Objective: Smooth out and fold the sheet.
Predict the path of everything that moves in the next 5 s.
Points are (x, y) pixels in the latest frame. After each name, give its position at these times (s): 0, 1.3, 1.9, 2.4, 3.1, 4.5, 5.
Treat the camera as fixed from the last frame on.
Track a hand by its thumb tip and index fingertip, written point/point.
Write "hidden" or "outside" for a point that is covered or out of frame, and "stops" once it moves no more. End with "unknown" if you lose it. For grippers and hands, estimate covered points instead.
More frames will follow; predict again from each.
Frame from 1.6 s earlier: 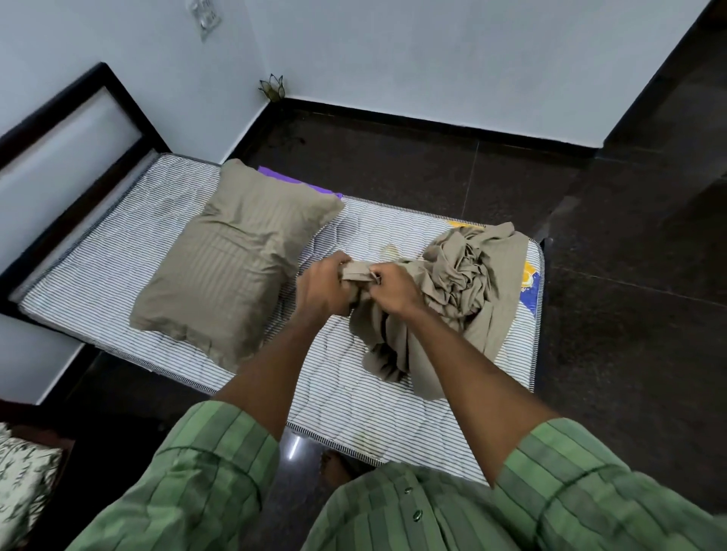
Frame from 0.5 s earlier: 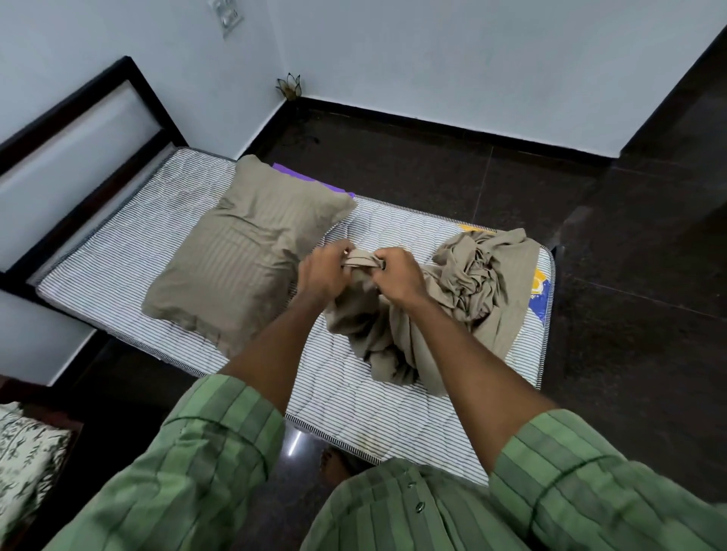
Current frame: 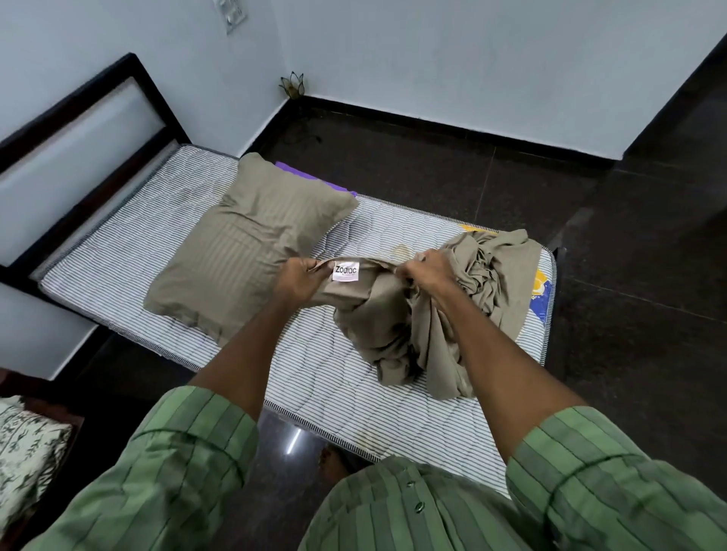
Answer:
khaki bed sheet: (418, 312) (441, 302) (444, 304) (435, 310) (407, 314) (381, 315) (381, 314)
left hand: (334, 266)/(320, 285) (353, 280)/(355, 289) (357, 299)/(359, 294) (332, 325)/(332, 320) (262, 320)/(271, 320) (246, 309)/(258, 315) (211, 308)/(229, 310)
right hand: (398, 272)/(411, 272) (371, 294)/(367, 294) (357, 310)/(363, 313) (331, 344)/(324, 327) (326, 373)/(335, 370) (265, 345)/(261, 331) (278, 336)/(265, 331)

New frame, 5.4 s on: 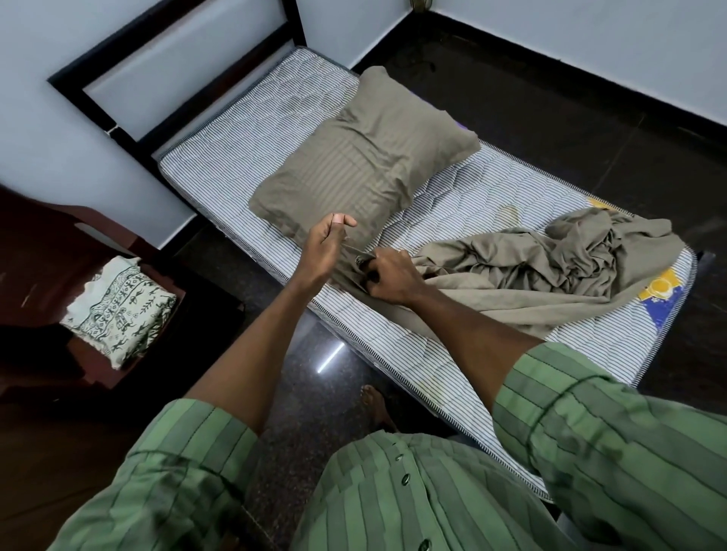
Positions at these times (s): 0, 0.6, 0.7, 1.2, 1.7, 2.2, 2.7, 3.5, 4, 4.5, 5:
khaki bed sheet: (517, 273) (516, 269) (516, 270) (517, 271) (532, 270) (514, 271) (479, 274) (502, 272) (506, 278) (497, 276) (479, 280)
left hand: (341, 218)/(355, 228) (347, 218)/(358, 232) (356, 218)/(361, 233) (381, 257)/(360, 236) (369, 244)/(381, 225) (331, 241)/(340, 221) (294, 239)/(294, 224) (332, 247)/(339, 253) (368, 257)/(380, 260) (389, 348)/(392, 341) (387, 319)/(402, 312)
right hand: (366, 282)/(371, 278) (396, 267)/(397, 270) (393, 267)/(398, 272) (390, 233)/(386, 234) (396, 253)/(404, 261) (379, 219)/(385, 232) (383, 311)/(402, 316) (414, 290)/(420, 295) (414, 329)/(427, 342) (434, 355)/(447, 362) (424, 320)/(437, 320)

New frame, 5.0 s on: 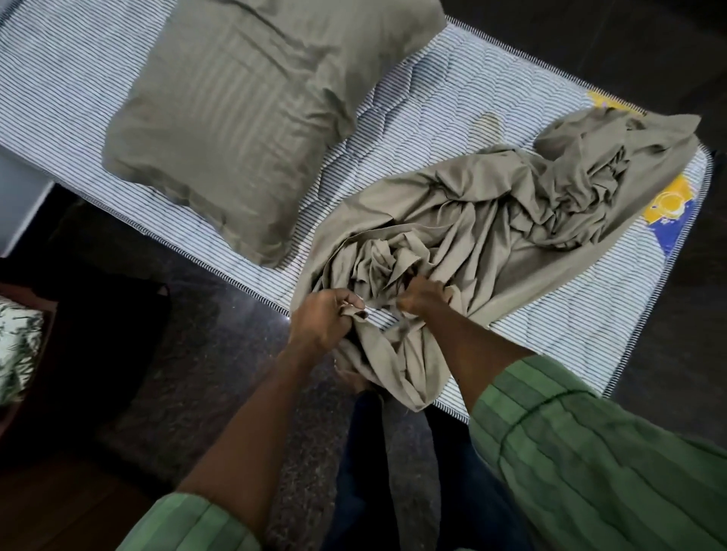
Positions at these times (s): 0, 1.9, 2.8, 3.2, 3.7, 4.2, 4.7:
khaki bed sheet: (466, 239) (518, 256) (539, 267) (597, 269) (582, 264) (581, 273) (568, 276)
left hand: (344, 320)/(364, 307) (243, 249)/(243, 273) (380, 206)/(391, 241) (303, 235)/(347, 266) (274, 258)/(317, 280) (267, 288)/(309, 311) (236, 305)/(270, 327)
right hand: (395, 298)/(410, 292) (685, 168)/(671, 166) (542, 204)/(565, 176) (390, 306)/(399, 303) (354, 354)/(364, 331) (376, 330)/(374, 326) (371, 336)/(353, 327)

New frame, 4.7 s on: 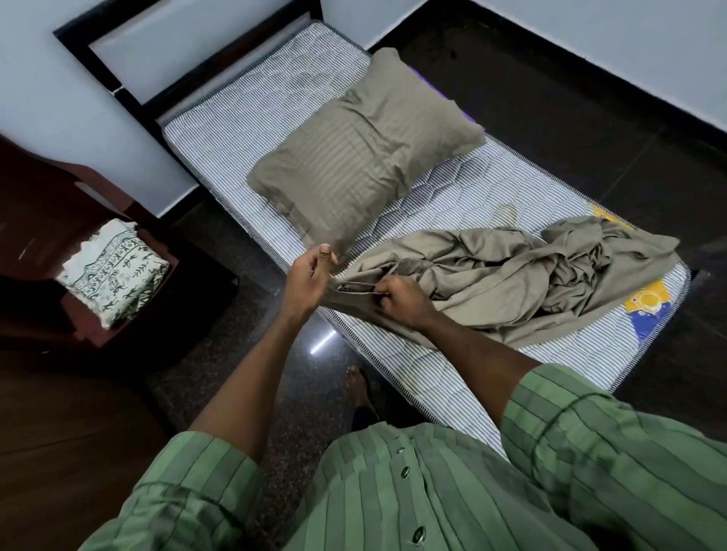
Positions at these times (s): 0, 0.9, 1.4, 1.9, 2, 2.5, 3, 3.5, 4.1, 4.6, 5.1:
khaki bed sheet: (500, 282) (509, 285) (494, 277) (499, 276) (498, 277) (503, 277) (499, 280) (481, 277) (476, 277) (481, 277) (475, 279)
left hand: (326, 246)/(335, 266) (362, 301)/(382, 272) (316, 300)/(318, 287) (304, 286)/(309, 277) (298, 281)/(304, 272) (365, 288)/(379, 267) (347, 305)/(360, 289) (333, 328)/(349, 314) (318, 332)/(334, 317) (324, 336)/(347, 316) (335, 324)/(355, 309)
right hand: (384, 301)/(375, 297) (393, 306)/(391, 291) (410, 286)/(414, 279) (412, 283)/(417, 281) (405, 286)/(409, 281) (376, 289)/(369, 279) (409, 314)/(406, 300) (391, 307)/(384, 306) (384, 348)/(385, 341) (387, 321)/(385, 327) (370, 324)/(377, 315)

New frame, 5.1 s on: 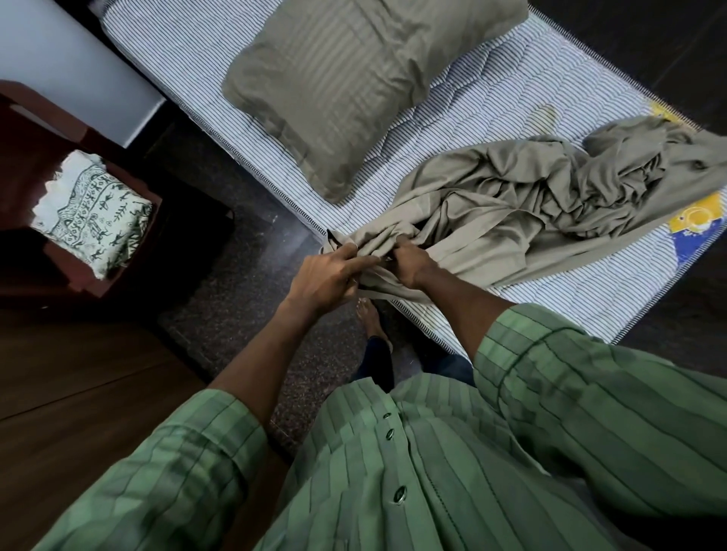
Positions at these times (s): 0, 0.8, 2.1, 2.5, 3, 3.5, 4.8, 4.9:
khaki bed sheet: (517, 214) (535, 203) (550, 204) (543, 208) (540, 208) (550, 211) stops
left hand: (354, 277)/(375, 258) (341, 245)/(345, 230) (386, 239)/(399, 225) (383, 251)/(394, 244) (384, 253)/(392, 244) (391, 261)/(403, 255) (409, 207)/(431, 197) (397, 215)/(422, 204)
right hand: (387, 266)/(394, 255) (449, 222)/(435, 215) (457, 247)/(455, 239) (466, 241)/(467, 249) (464, 254)/(458, 217) (449, 243)/(436, 236) (469, 252)/(478, 228) (476, 256)/(492, 238)

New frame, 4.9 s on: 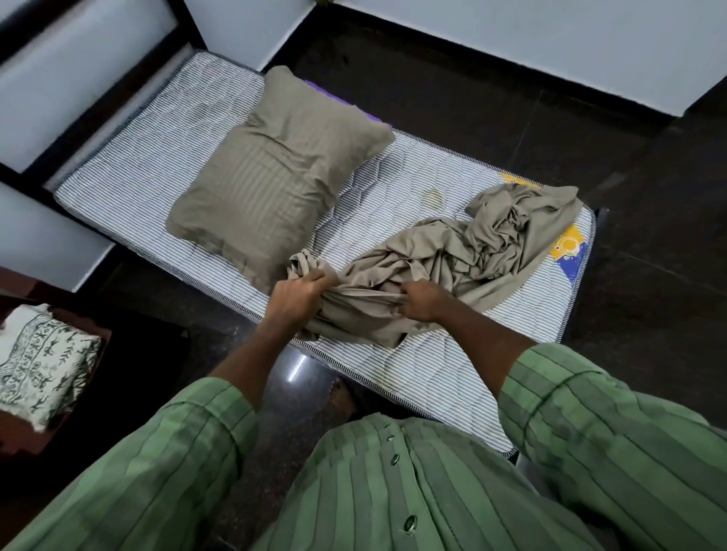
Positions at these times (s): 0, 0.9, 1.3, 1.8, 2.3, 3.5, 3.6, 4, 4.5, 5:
khaki bed sheet: (437, 261) (423, 279) (407, 270) (443, 261) (433, 269) outside outside outside outside outside
left hand: (319, 291)/(337, 278) (291, 288)/(296, 282) (257, 237)/(265, 252) (358, 257)/(342, 282) (276, 291)/(269, 284) unknown
right hand: (396, 310)/(406, 293) (430, 265)/(446, 256) (412, 248)/(427, 250) (356, 270)/(367, 274) (324, 285)/(323, 273) unknown

